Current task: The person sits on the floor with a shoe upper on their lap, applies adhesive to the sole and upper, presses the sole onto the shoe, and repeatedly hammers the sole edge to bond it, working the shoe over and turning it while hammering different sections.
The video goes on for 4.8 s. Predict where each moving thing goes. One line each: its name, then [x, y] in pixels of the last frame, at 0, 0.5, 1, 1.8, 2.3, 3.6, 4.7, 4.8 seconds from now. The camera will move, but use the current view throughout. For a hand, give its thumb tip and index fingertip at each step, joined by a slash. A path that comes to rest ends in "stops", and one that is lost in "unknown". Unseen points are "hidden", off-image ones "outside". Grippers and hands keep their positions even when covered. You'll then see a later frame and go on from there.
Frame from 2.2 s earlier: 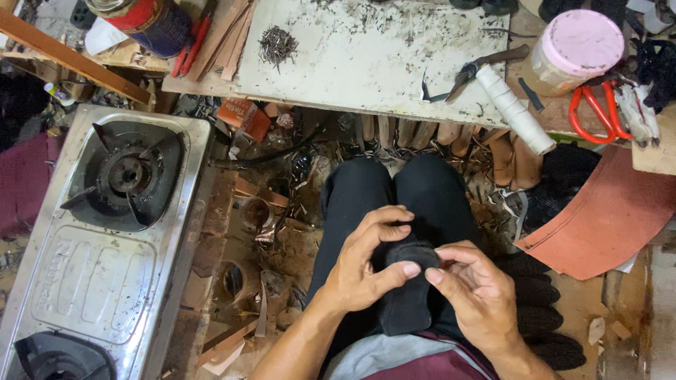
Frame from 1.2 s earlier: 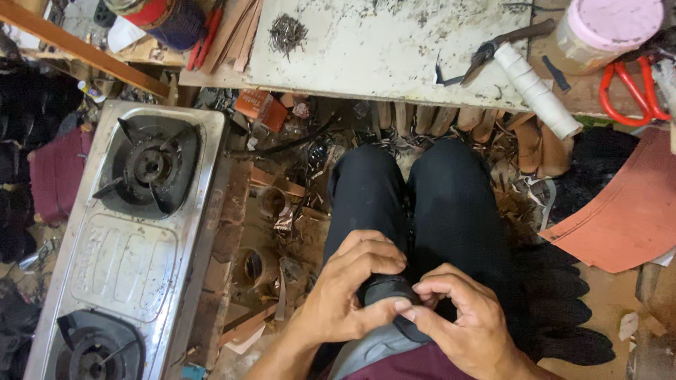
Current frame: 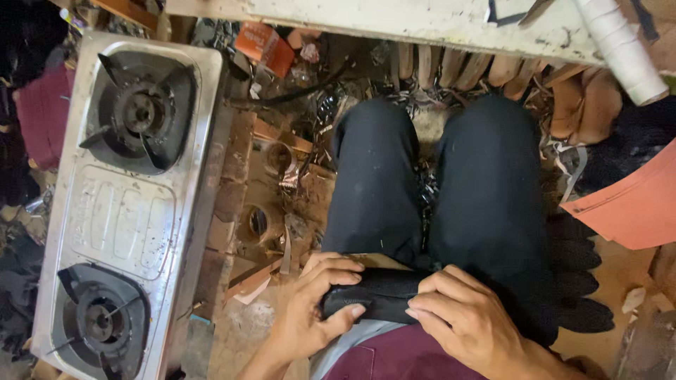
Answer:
black shoe on a wooden last: [386, 292] [382, 296] [399, 294] [434, 296] [436, 295] [433, 304] [409, 247] [403, 252]
left hand: [361, 309]/[354, 281] [361, 320]/[348, 299] [368, 322]/[373, 276] [420, 325]/[428, 259] [435, 327]/[436, 266] [417, 328]/[422, 274] [368, 233]/[358, 202] [378, 258]/[371, 226]
right hand: [412, 314]/[412, 302] [407, 309]/[411, 297] [426, 303]/[438, 293] [442, 312]/[446, 273] [445, 319]/[458, 307] [457, 305]/[450, 283] [449, 255]/[446, 224] [426, 272]/[432, 238]

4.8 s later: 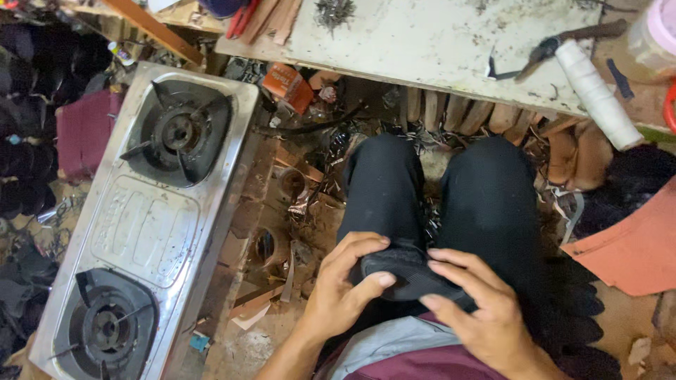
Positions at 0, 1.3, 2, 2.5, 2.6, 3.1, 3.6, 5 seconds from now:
black shoe on a wooden last: [412, 274] [392, 302] [400, 305] [413, 305] [414, 306] [414, 312] [416, 319] [424, 295]
hammer with white wrapped handle: [587, 80] [587, 80] [587, 80] [587, 80] [587, 80] [587, 80] [587, 80] [618, 136]
left hand: [388, 279]/[383, 248] [360, 343]/[365, 310] [374, 323]/[372, 303] [399, 329]/[391, 312] [396, 332]/[387, 315] [386, 348]/[377, 328] [381, 354]/[371, 333] [417, 210]/[422, 192]
right hand: [433, 295]/[438, 264] [402, 337]/[404, 320] [418, 330]/[425, 308] [420, 327]/[435, 312] [418, 328]/[436, 299] [432, 341]/[442, 295] [454, 351]/[447, 304] [594, 151]/[621, 108]

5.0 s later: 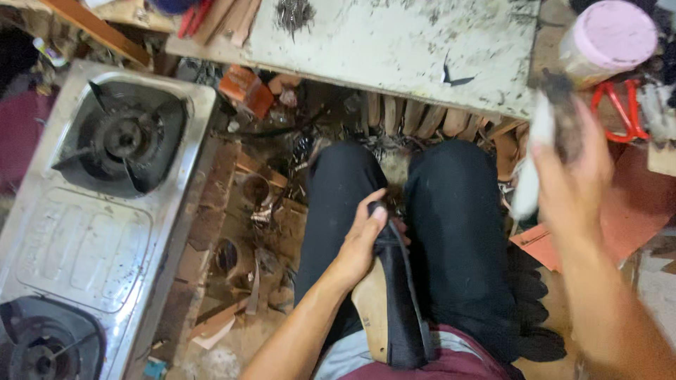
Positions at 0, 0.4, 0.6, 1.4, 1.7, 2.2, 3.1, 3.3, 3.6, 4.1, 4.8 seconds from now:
black shoe on a wooden last: [391, 290] [404, 293] [407, 289] [410, 281] [410, 250] [445, 301] [456, 361] [454, 332] [452, 304] [465, 281] [409, 231]
hammer with white wrapped handle: [547, 137] [494, 306] [476, 297] [490, 264] [484, 244] [543, 332] [543, 378] [568, 349] [553, 326] [572, 337] [449, 350]
left hand: [381, 210]/[385, 192] [412, 216]/[413, 202] [415, 220]/[407, 203] [441, 257]/[410, 208] [442, 244]/[431, 186] [453, 335]/[466, 274] outside/[534, 312] outside/[502, 374] [443, 339]/[452, 319] [432, 354]/[451, 316] [402, 242]/[411, 239]
right hand: [529, 151]/[548, 114] [486, 289]/[471, 261] [460, 282]/[450, 270] [459, 248]/[456, 262] [481, 232]/[461, 220] [509, 332]/[493, 304] [496, 354]/[498, 332] [522, 321]/[516, 292] [496, 291]/[514, 265] [519, 310]/[555, 276] [427, 329]/[430, 306]

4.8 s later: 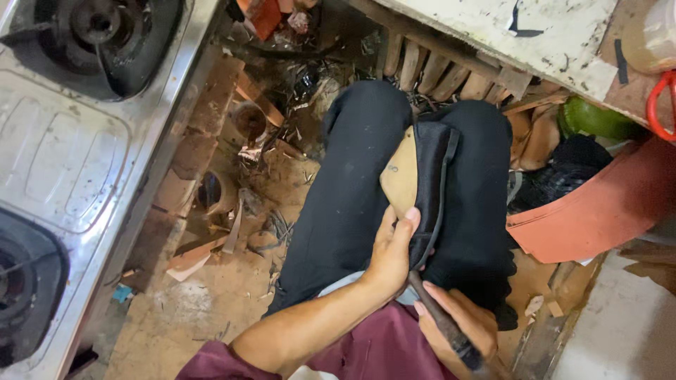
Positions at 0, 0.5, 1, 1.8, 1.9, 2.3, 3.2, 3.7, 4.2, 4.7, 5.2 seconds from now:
black shoe on a wooden last: [420, 201] [421, 207] [417, 212] [422, 240] [424, 236] [425, 231] [440, 209] [429, 297] [444, 299] [388, 240] [407, 244]
hammer with white wrapped handle: [449, 327] [475, 308] [489, 266] [493, 271] [496, 267] [511, 259] [510, 269] [515, 331] [519, 322] [478, 308] [486, 323]
left hand: [412, 211]/[419, 209] [411, 230]/[410, 212] [412, 245]/[400, 214] [430, 174]/[430, 173] [434, 171]/[433, 175] [447, 187]/[437, 189] [452, 228]/[443, 177] [433, 345]/[433, 284] [451, 341]/[446, 287] [370, 225]/[405, 247] [398, 247]/[414, 244]
right hand: [424, 302]/[433, 281] [448, 293]/[460, 273] [465, 236]/[458, 234] [483, 242]/[467, 237] [483, 236]/[473, 242] [471, 248]/[466, 244] [500, 256]/[479, 232] [489, 331]/[466, 312] [468, 345]/[494, 273] [443, 329]/[459, 281] [458, 305]/[451, 292]

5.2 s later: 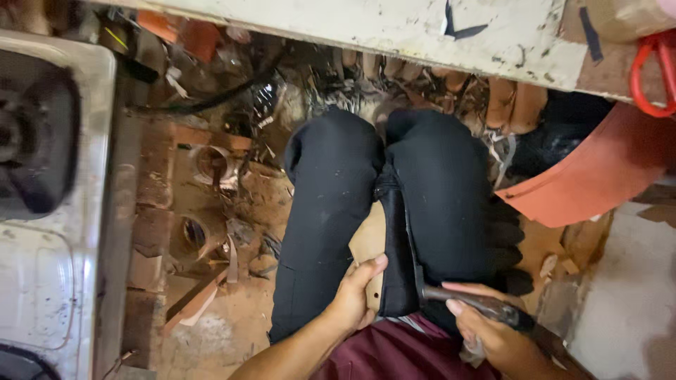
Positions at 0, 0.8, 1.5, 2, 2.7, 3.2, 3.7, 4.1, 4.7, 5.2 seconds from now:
black shoe on a wooden last: [391, 253] [401, 262] [394, 270] [404, 260] [405, 184] [405, 181] [398, 182] [401, 185] [400, 186] [391, 185]
hammer with white wrapped handle: [486, 317] [478, 285] [486, 310] [491, 304] [539, 299] [543, 318] [518, 278] [447, 211] [545, 292] [466, 204]
left hand: [381, 260]/[398, 249] [389, 282]/[407, 269] [386, 284]/[404, 274] [391, 291]/[396, 270] [342, 183]/[335, 165] [343, 176]/[332, 159] [340, 172]/[330, 156] [373, 211]/[362, 147] [378, 223]/[377, 149] [371, 226]/[372, 155]
right hand: [455, 303]/[447, 288] [451, 269]/[450, 273] [453, 310]/[443, 293] [456, 311]/[453, 287] [469, 297]/[479, 254] [443, 266]/[452, 233] [442, 246]/[448, 218] [427, 229]/[429, 217] [477, 276]/[488, 249] [453, 230]/[469, 216]

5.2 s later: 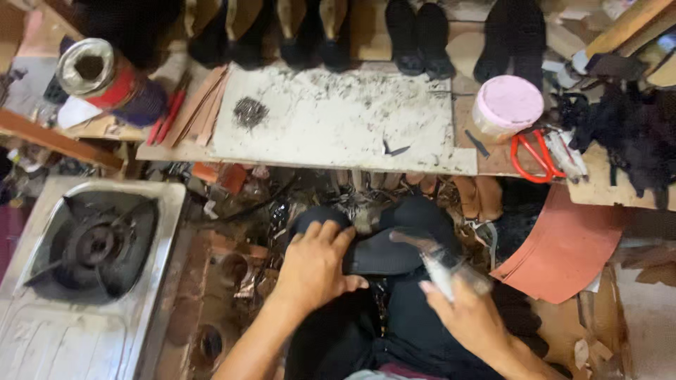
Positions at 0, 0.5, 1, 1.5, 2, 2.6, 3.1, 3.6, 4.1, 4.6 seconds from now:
black shoe on a wooden last: [370, 254] [364, 253] [360, 232] [368, 245] [367, 255] [373, 253] [381, 245] [377, 246] [374, 249] [372, 255]
hammer with white wrapped handle: [441, 272] [456, 273] [450, 290] [439, 326] [390, 261] [430, 284] [439, 295] [467, 286] [584, 324] [481, 276]
left hand: [360, 290]/[353, 234] [341, 286]/[320, 233] [331, 267]/[308, 224] [340, 282]/[317, 235] [341, 291]/[317, 245] [349, 293]/[338, 226] [363, 275]/[360, 227] [360, 280]/[355, 229] [357, 285]/[355, 232] [353, 283]/[357, 235]
right hand: [437, 297]/[447, 282] [425, 289]/[430, 247] [392, 313]/[385, 273] [386, 319]/[376, 286] [391, 292]/[400, 274] [424, 301]/[430, 277] [443, 323]/[448, 296] [464, 320]/[470, 302] [527, 332]/[529, 301] [476, 301]/[472, 298]

